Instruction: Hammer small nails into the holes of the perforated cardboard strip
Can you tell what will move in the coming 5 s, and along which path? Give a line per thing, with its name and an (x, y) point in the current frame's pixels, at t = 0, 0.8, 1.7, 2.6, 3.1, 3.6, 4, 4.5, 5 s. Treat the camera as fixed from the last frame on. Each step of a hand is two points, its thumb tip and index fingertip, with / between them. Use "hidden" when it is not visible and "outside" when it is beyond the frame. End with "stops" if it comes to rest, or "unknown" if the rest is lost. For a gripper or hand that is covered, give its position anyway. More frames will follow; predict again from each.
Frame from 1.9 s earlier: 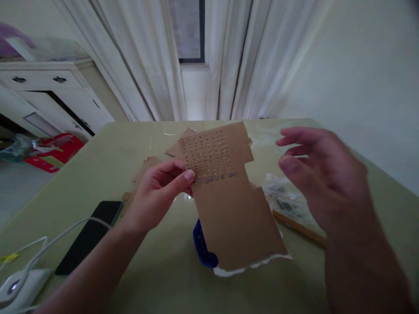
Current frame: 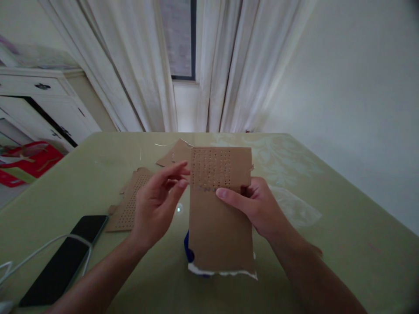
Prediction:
long perforated cardboard strip with torn white edge: (221, 206) (226, 201) (230, 199) (220, 222) (217, 220) (221, 211) (219, 208) (228, 198) (227, 199)
small metal nail: (200, 189) (192, 198) (172, 197) hidden hidden hidden hidden hidden hidden
small metal nail: hidden hidden hidden (204, 205) (204, 206) (204, 194) (203, 195) (177, 198) (176, 203)
left hand: (186, 184)/(191, 173) (178, 194)/(180, 192) (169, 197)/(170, 199) (200, 207)/(207, 202) (197, 199)/(200, 204) (193, 196)/(199, 182) (190, 202)/(203, 202) (175, 199)/(178, 202) (170, 204)/(172, 204)
right hand: (216, 192)/(212, 187) (220, 187)/(220, 192) (224, 188)/(223, 186) (220, 201)/(214, 200) (216, 199)/(210, 198) (216, 195)/(216, 200) (215, 196)/(220, 209) (224, 186)/(223, 194) (223, 187)/(221, 194)

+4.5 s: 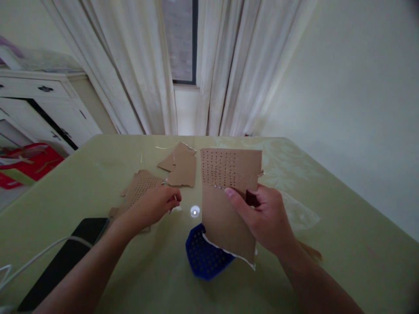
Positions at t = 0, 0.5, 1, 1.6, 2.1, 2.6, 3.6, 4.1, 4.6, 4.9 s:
long perforated cardboard strip with torn white edge: (229, 201) (228, 202) (216, 226) (218, 224) (221, 214) (219, 210) (231, 201) (224, 208) (213, 224) (211, 227)
small metal nail: hidden hidden (205, 211) (205, 209) (203, 200) (205, 202) (175, 205) hidden hidden hidden
left hand: (176, 201)/(179, 205) (170, 207)/(173, 207) (204, 210)/(207, 214) (199, 201)/(213, 198) (190, 191)/(197, 185) (195, 201)/(200, 207) (174, 202)/(173, 205) (185, 189)/(185, 193) (204, 202)/(208, 206) (204, 203)/(204, 208)
right hand: (226, 189)/(224, 197) (224, 190)/(222, 197) (218, 209)/(213, 206) (219, 205)/(214, 200) (217, 198)/(217, 193) (215, 201)/(217, 199) (229, 190)/(228, 188) (222, 196)/(218, 190) (217, 207)/(212, 203) (212, 206)/(209, 203)

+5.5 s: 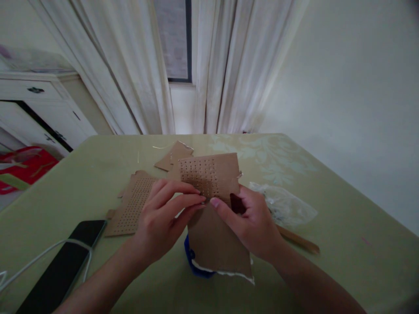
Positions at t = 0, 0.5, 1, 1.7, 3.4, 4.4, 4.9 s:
long perforated cardboard strip with torn white edge: (215, 212) (223, 202) (223, 203) (208, 228) (217, 207) (201, 228) (201, 235)
small metal nail: (205, 201) (176, 185) (170, 208) hidden hidden hidden hidden
small metal nail: hidden hidden hidden (205, 211) (171, 191) hidden hidden
left hand: (196, 200)/(203, 201) (177, 186)/(176, 176) (167, 203)/(168, 205) (199, 207)/(201, 212) (165, 187)/(165, 183) (202, 214)/(202, 214) unknown
right hand: (211, 201)/(213, 202) (220, 190)/(222, 193) (221, 191)/(221, 191) (210, 210)/(206, 206) (218, 193)/(218, 197) (210, 211)/(204, 199) (214, 212)/(208, 199)

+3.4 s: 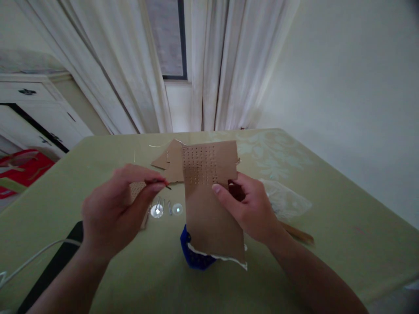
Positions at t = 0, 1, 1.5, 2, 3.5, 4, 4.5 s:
long perforated cardboard strip with torn white edge: (213, 200) (197, 220) (196, 226) (194, 224) (205, 215) (195, 227) (194, 219)
left hand: (160, 183)/(161, 179) (198, 207)/(198, 207) unknown
right hand: (212, 187)/(214, 191) (204, 204)/(199, 193) (208, 204)/(203, 192) (203, 204)/(200, 194) (213, 191)/(210, 185) (205, 201)/(207, 204) (202, 197)/(216, 202)

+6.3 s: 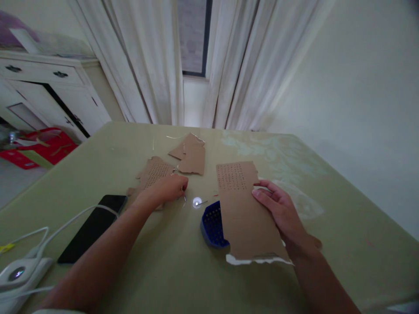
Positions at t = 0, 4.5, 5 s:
long perforated cardboard strip with torn white edge: (245, 207) (236, 215) (236, 215)
left hand: (180, 193)/(183, 192) (225, 231)/(227, 236) (226, 231)/(228, 235)

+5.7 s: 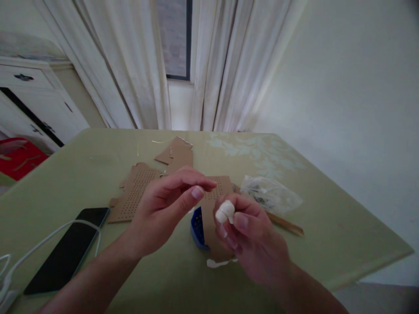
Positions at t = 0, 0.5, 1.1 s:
left hand: (205, 188)/(215, 187) (214, 199)/(228, 194) (216, 213)/(222, 201)
right hand: (234, 212)/(223, 219) (226, 207)/(218, 226) (219, 209)/(212, 215)

